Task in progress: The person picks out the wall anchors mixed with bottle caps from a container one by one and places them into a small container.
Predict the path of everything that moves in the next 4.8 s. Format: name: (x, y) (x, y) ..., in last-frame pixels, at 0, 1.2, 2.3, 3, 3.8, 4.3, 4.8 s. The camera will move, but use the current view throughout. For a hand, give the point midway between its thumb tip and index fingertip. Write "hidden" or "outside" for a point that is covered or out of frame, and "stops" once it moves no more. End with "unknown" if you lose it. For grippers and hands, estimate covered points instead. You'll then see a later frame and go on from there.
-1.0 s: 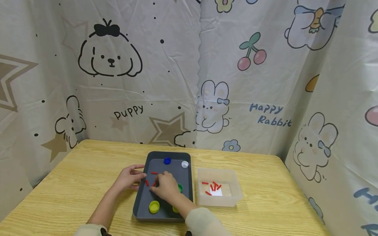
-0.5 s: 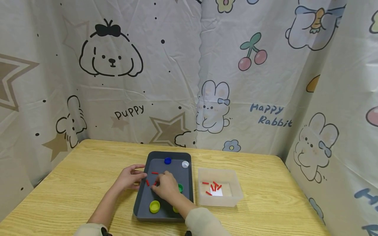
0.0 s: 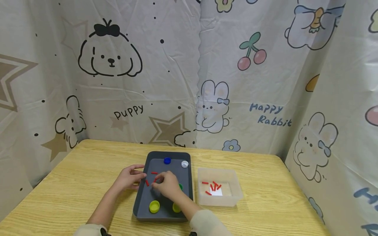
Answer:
red wall anchor: hidden (164, 174) (189, 171) (207, 175) (208, 174) (207, 175) (207, 189)
right hand: (154, 181) (163, 175) (187, 171) (205, 175) stops

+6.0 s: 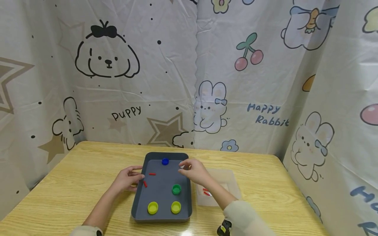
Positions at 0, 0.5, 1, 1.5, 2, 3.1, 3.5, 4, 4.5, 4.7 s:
red wall anchor: (145, 184) (145, 184) (145, 184) (145, 184) (145, 185) (147, 184) (148, 184) (155, 180) (162, 178) (165, 177)
right hand: (178, 167) (167, 170) (156, 175) (148, 181) (146, 183) (151, 184) (151, 183) (158, 180) (165, 179) (167, 178)

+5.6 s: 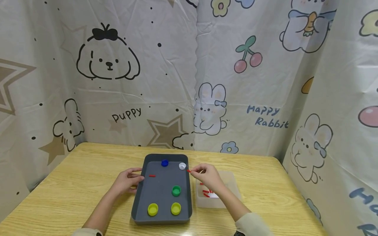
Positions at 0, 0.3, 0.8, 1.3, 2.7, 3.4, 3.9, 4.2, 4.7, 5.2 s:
red wall anchor: (189, 171) (197, 173) (204, 176) (205, 176) (205, 192) stops
right hand: (191, 171) (199, 173) (205, 177) (206, 176) (205, 174) (189, 166) (172, 165) (167, 167) (159, 170) (154, 173)

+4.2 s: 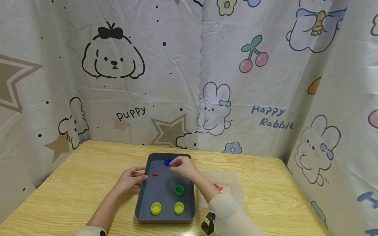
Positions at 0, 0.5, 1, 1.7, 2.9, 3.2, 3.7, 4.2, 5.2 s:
red wall anchor: (155, 175) (155, 175) (155, 175) (154, 174) (156, 174) (158, 174) (161, 173) (163, 173) (179, 173)
right hand: (170, 166) (162, 169) (158, 172) (157, 174) (159, 174) (161, 173) (164, 172) (166, 173) (182, 173)

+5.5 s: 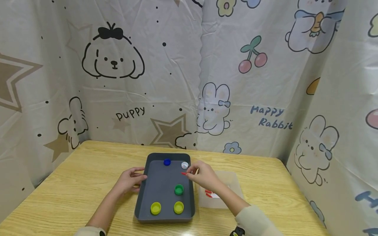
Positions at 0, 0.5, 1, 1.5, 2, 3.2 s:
red wall anchor: (184, 174) (195, 173) (206, 178) (217, 181) (225, 179) (227, 191)
right hand: (187, 173) (198, 174) (208, 178) (219, 180) (226, 179) (229, 178)

